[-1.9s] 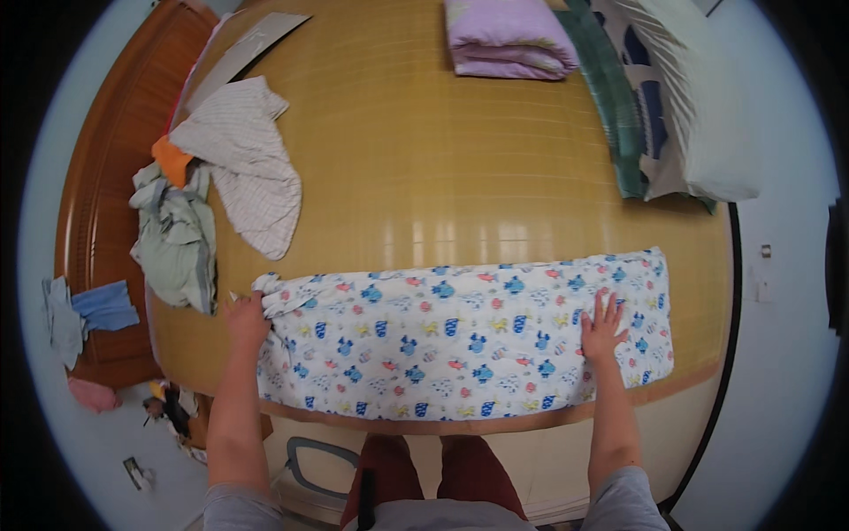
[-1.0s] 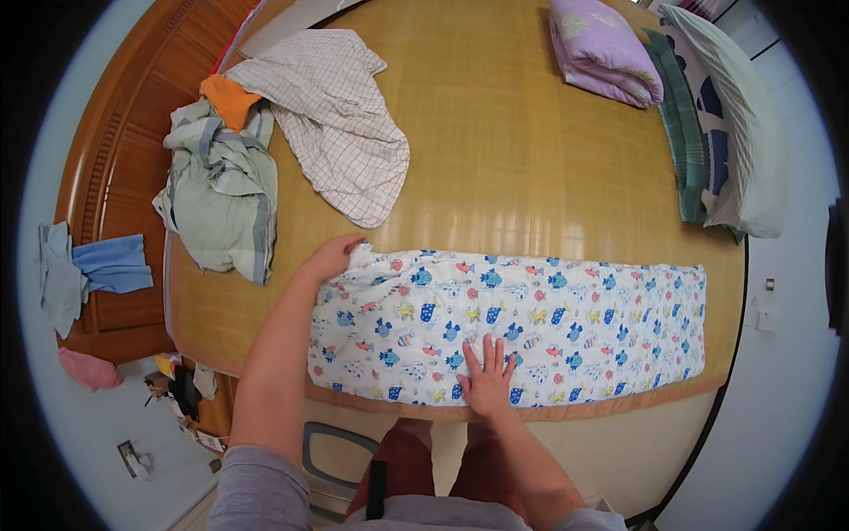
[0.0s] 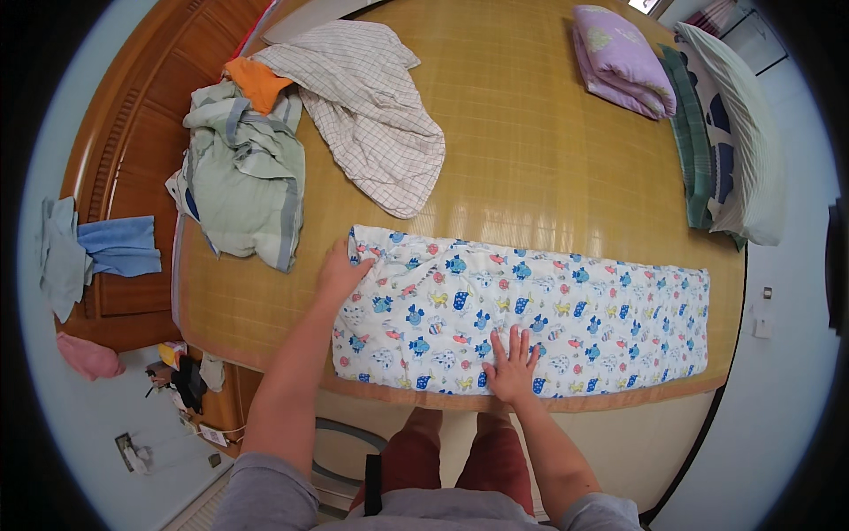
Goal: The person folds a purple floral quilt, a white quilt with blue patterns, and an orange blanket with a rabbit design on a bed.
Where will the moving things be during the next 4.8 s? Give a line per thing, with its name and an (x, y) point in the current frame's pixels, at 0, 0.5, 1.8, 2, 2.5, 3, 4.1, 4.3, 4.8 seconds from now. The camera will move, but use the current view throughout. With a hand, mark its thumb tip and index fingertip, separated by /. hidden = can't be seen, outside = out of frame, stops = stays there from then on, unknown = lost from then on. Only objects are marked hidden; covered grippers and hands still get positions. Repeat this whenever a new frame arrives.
white quilt with blue patterns: (524, 319) (521, 318) (526, 316) (523, 320) (532, 327) (569, 321) (585, 319) stops
left hand: (367, 261)/(348, 246) (349, 237)/(352, 238) (352, 320)/(353, 326) (361, 356)/(359, 352) (355, 362)/(351, 344) (508, 390)/(507, 343) (559, 329)/(539, 303) (556, 347)/(539, 318) (577, 345)/(579, 321)

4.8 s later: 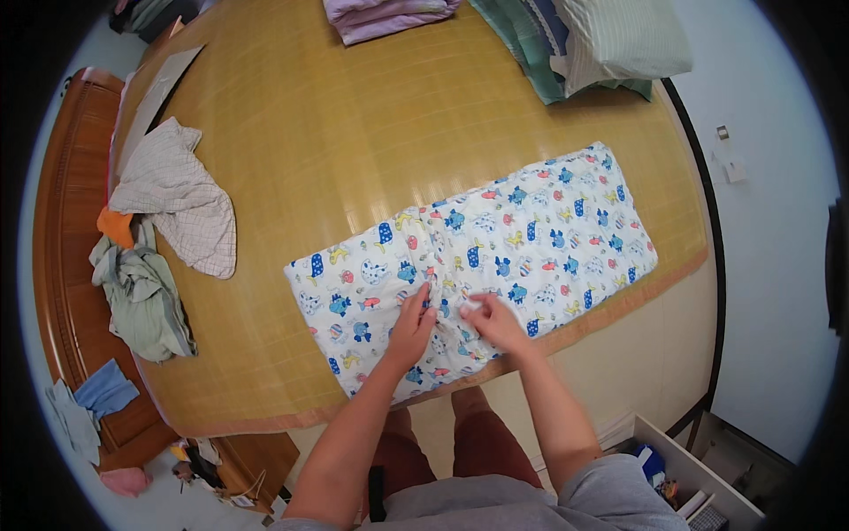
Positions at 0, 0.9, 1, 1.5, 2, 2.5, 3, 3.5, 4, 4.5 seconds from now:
white quilt with blue patterns: (475, 265) (484, 261) (485, 260) (485, 260) (490, 257) (477, 267) (439, 280) (430, 291) (427, 287) (420, 294)
left hand: (433, 315)/(427, 287) (416, 338)/(403, 307) (416, 339)/(402, 308) (505, 337)/(505, 307) (502, 337)/(498, 308) (501, 370)/(505, 338) (396, 400)/(404, 388) (342, 287)/(336, 270) (333, 283)/(314, 266) (363, 342)/(341, 327)
right hand: (461, 310)/(473, 298) (493, 294)/(511, 262) (506, 299)/(521, 268) (627, 232)/(648, 218) (611, 216)/(626, 210) (599, 266)/(601, 238) (378, 342)/(387, 282) (359, 359)/(347, 324) (382, 409)/(370, 393) (449, 365)/(438, 338)

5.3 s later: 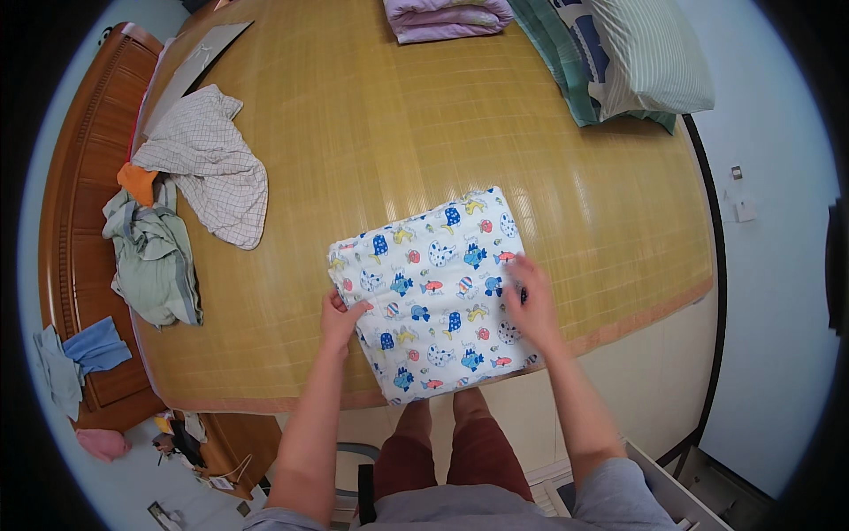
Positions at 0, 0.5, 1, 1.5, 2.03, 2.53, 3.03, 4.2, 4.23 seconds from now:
white quilt with blue patterns: (434, 295) (431, 281) (410, 234) (403, 250) (403, 250) (411, 254) (413, 256) (484, 92) (485, 91)
left hand: (363, 299)/(345, 290) (343, 270)/(342, 249) (346, 318)/(353, 309) (359, 321)/(359, 293) (370, 236)/(362, 201) (340, 285)/(330, 277) (349, 311)/(347, 311) (389, 247)/(369, 203) (388, 247)/(369, 204)
right hand: (505, 292)/(509, 268) (496, 240)/(499, 222) (531, 300)/(525, 290) (432, 321)/(426, 290) (426, 232)/(423, 197) (482, 254)/(500, 223) (477, 266)/(479, 248) (492, 149)/(505, 157) (491, 145)/(503, 153)

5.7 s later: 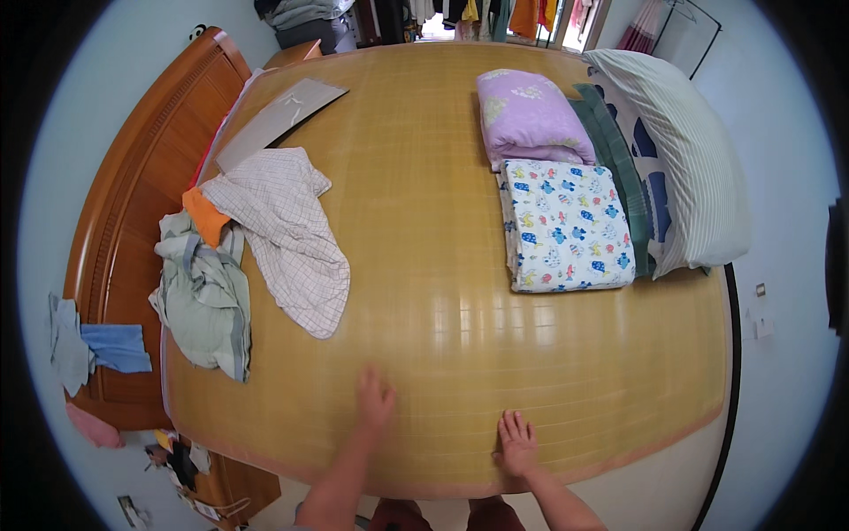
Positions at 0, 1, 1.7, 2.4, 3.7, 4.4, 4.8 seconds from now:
orange and checked blanket: (281, 231) (288, 270) (380, 373) (449, 447) (421, 459) (477, 408) (511, 331)
left hand: (391, 392)/(373, 365) (405, 458)/(411, 455) (311, 349)/(289, 327) (322, 442)/(302, 433) outside/(409, 522) (347, 410)/(359, 387) (229, 275)/(257, 221)
right hand: (494, 454)/(503, 419) (391, 430)/(392, 421) outside outside/(675, 526) (513, 512)/(508, 504) (725, 448)/(736, 430) unknown

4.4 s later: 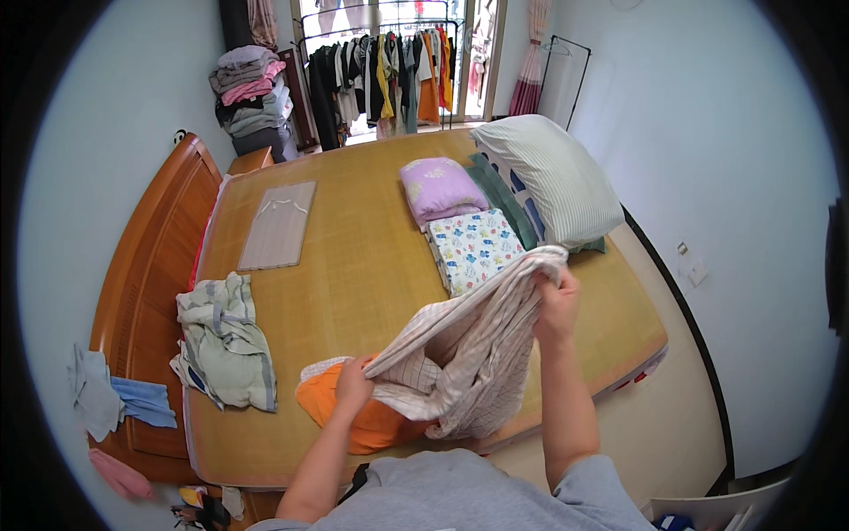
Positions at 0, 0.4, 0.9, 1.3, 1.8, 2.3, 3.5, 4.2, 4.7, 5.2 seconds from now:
orange and checked blanket: (444, 361) (440, 304) (431, 292) (422, 339) (424, 361) (400, 358) (358, 380) (451, 344) (469, 361) (477, 355)
left hand: (366, 373)/(371, 354) (325, 268)/(332, 249) (309, 235)/(320, 225) (326, 287)/(324, 255) (421, 323)/(418, 306) (358, 332)/(352, 316) (269, 379)/(262, 369) (239, 312)/(235, 301) (427, 413)/(426, 389) (390, 395)/(390, 383)
right hand: (533, 272)/(531, 263) (621, 190)/(615, 189) (621, 218)/(618, 210) (529, 268)/(521, 255) (466, 343)/(471, 314) (458, 368)/(462, 351) (455, 311)/(447, 305) (479, 356)/(477, 347) (436, 407)/(431, 403) (507, 365)/(509, 357)

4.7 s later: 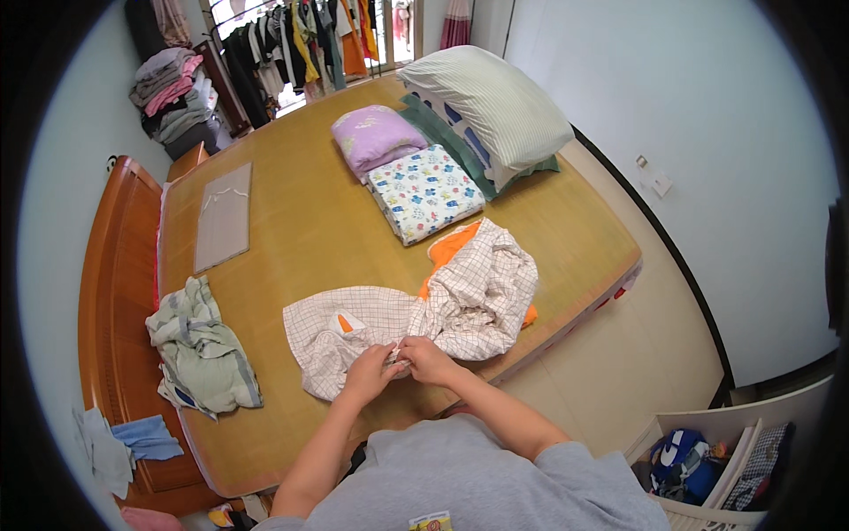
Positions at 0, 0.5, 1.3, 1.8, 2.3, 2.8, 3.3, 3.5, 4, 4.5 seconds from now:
orange and checked blanket: (431, 308) (437, 300) (404, 249) (447, 268) (424, 321) (430, 310) (440, 298) (442, 297) (444, 298) (449, 293)
left hand: (399, 371)/(393, 347) (357, 362)/(354, 349) (243, 287)/(241, 275) (289, 373)/(288, 360) (292, 412)/(291, 402) (264, 392)/(260, 381) (317, 360)/(313, 350) (321, 359)/(316, 349) stops
right hand: (408, 363)/(401, 360) (472, 305)/(473, 295) (524, 151)/(523, 147) (561, 313)/(571, 300) (509, 357)/(508, 358) (501, 309)/(497, 309) (547, 328)/(557, 319) (540, 329)/(550, 323) (540, 330)/(550, 327) (537, 311)/(544, 311)

